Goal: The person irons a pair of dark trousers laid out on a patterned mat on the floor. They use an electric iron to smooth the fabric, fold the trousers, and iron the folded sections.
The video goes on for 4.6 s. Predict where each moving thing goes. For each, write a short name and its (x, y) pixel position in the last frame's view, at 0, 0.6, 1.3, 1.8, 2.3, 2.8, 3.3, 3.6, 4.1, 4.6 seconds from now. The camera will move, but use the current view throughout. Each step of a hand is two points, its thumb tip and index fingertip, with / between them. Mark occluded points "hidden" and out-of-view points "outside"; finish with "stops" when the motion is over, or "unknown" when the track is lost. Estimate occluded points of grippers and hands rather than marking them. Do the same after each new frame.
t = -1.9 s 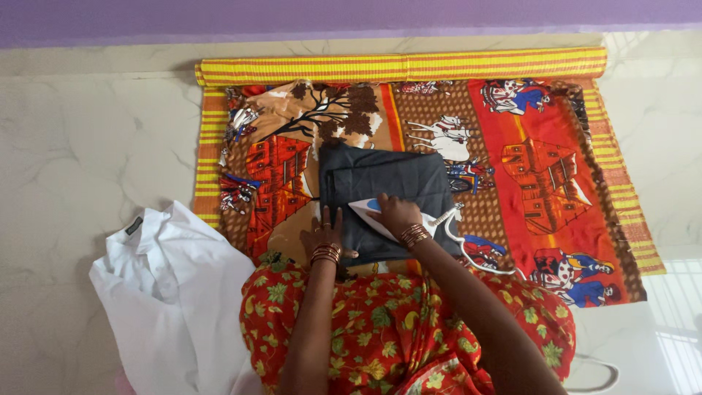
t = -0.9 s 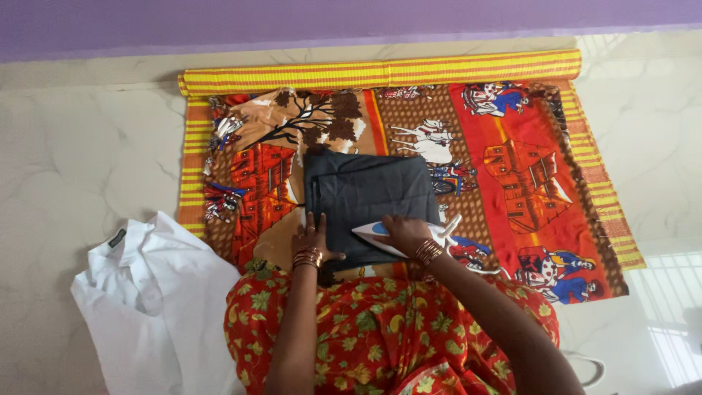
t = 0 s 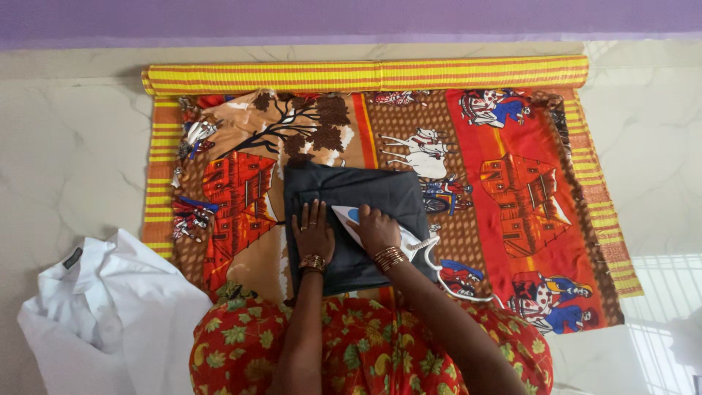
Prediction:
white and blue electric iron: (373, 229) (395, 231) (403, 220) (428, 267) (432, 222) (403, 213) (432, 209) (433, 223) (439, 225) (442, 223)
right hand: (346, 221)/(367, 215) (378, 221)/(401, 216) (387, 209)/(411, 207) (408, 264)/(430, 252) (417, 211)/(442, 206) (388, 201)/(412, 198) (420, 185)/(446, 187) (425, 201)/(446, 201) (429, 199)/(453, 203) (432, 199)/(454, 199)

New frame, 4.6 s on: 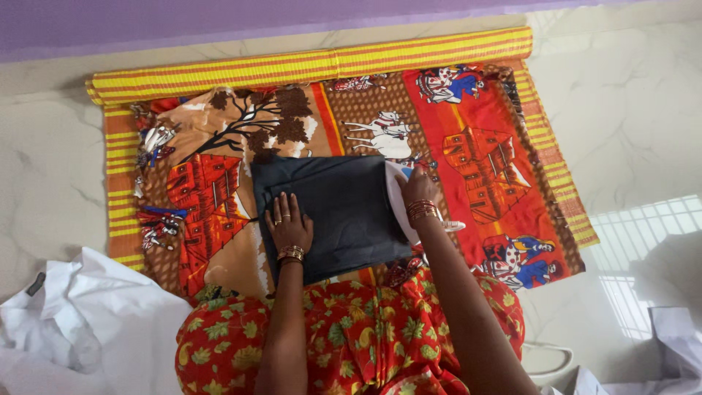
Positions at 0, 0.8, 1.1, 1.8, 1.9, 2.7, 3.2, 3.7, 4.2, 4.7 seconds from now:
white and blue electric iron: (408, 199) (427, 241) (425, 236) (390, 241) (400, 240) (363, 254) (346, 256) (387, 249) (415, 237) (428, 216)
left hand: (304, 217)/(291, 195) (319, 243)/(293, 222) (315, 250)/(293, 227) (299, 250)/(291, 229) (297, 250)/(292, 228) (302, 243)/(291, 231) (300, 232)/(301, 223) (315, 260)/(304, 225) (320, 259)/(303, 225) (321, 247)/(300, 221)
right hand: (395, 176)/(417, 174) (413, 231)/(432, 223) (403, 234)/(419, 216) (376, 249)/(375, 226) (386, 248)/(385, 225) (343, 263)/(347, 241) (324, 267)/(328, 244) (370, 261)/(372, 237) (397, 230)/(412, 217) (416, 200)/(435, 190)

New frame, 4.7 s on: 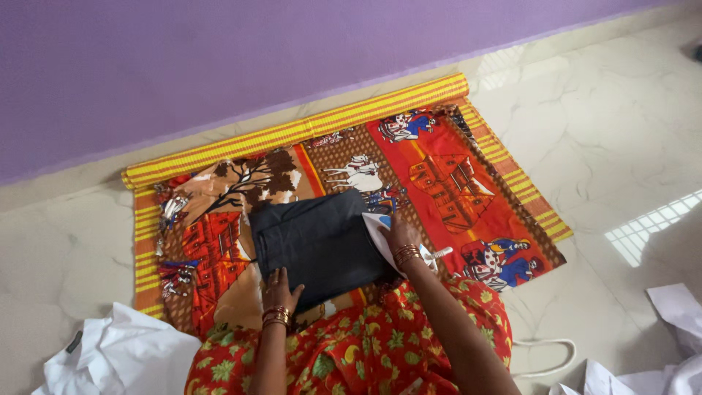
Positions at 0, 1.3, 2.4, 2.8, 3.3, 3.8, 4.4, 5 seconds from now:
white and blue electric iron: (391, 239) (368, 243) (376, 231) (378, 225) (403, 244) (472, 200) (457, 180) (461, 195)
left hand: (302, 283)/(283, 262) (297, 254)/(277, 240) (302, 253)/(283, 238) (304, 253)/(284, 238) (313, 261)/(291, 245) (315, 264)/(292, 247) (446, 263)/(430, 271) (511, 300)/(499, 302)
right hand: (376, 226)/(392, 216) (357, 221)/(374, 218) (364, 211)/(382, 204) (367, 204)/(383, 202) (393, 223)/(407, 219) (473, 193)/(488, 193) (462, 183)/(468, 179) (466, 208)/(473, 198)

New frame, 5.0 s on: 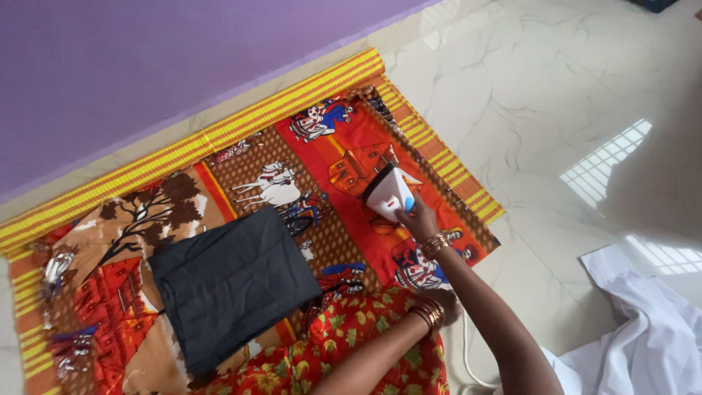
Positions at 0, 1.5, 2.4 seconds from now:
left hand: (459, 304)/(449, 305) (207, 295)/(203, 290) (184, 315)/(177, 323)
right hand: (396, 212)/(404, 198) (391, 230)/(416, 210) (298, 270)/(301, 267)

